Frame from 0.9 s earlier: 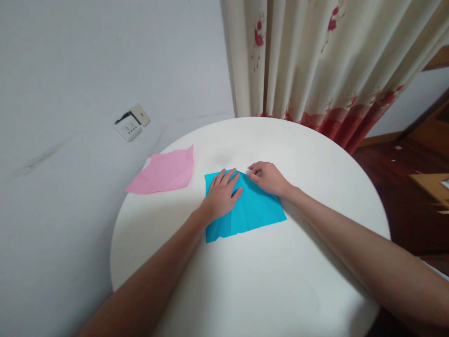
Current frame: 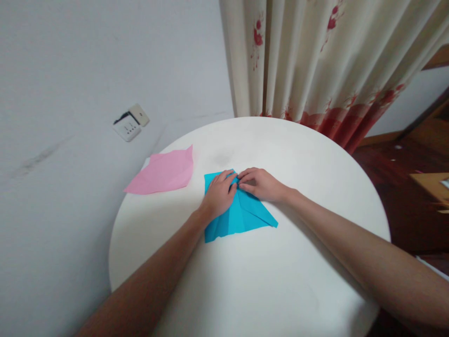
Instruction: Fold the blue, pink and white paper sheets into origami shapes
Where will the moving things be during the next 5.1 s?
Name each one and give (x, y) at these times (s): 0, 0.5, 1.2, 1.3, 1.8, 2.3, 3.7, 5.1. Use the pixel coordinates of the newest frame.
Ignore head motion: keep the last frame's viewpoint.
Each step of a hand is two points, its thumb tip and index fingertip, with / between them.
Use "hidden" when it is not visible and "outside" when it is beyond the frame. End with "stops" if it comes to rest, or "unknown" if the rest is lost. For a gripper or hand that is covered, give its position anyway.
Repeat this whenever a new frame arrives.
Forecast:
left hand: (235, 183)/(238, 175) (238, 187)/(239, 174) (238, 188)/(235, 170) (239, 188)/(239, 173) (239, 187)/(240, 175) (239, 188)/(239, 175) (240, 190)/(240, 174) (237, 187)/(241, 174)
right hand: (240, 186)/(236, 190) (242, 189)/(237, 176) (242, 192)/(238, 177) (242, 192)/(238, 176) (242, 192)/(238, 178) (243, 192)/(239, 178) (251, 211)/(240, 172) (244, 189)/(241, 173)

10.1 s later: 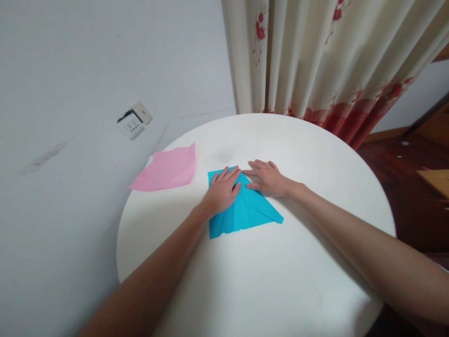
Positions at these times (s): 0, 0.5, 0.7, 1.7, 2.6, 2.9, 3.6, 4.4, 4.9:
left hand: (240, 183)/(242, 170) (240, 184)/(241, 170) (240, 183)/(241, 170) (240, 183)/(243, 170) (235, 185)/(246, 180) (234, 184)/(246, 178) (243, 184)/(243, 170) stops

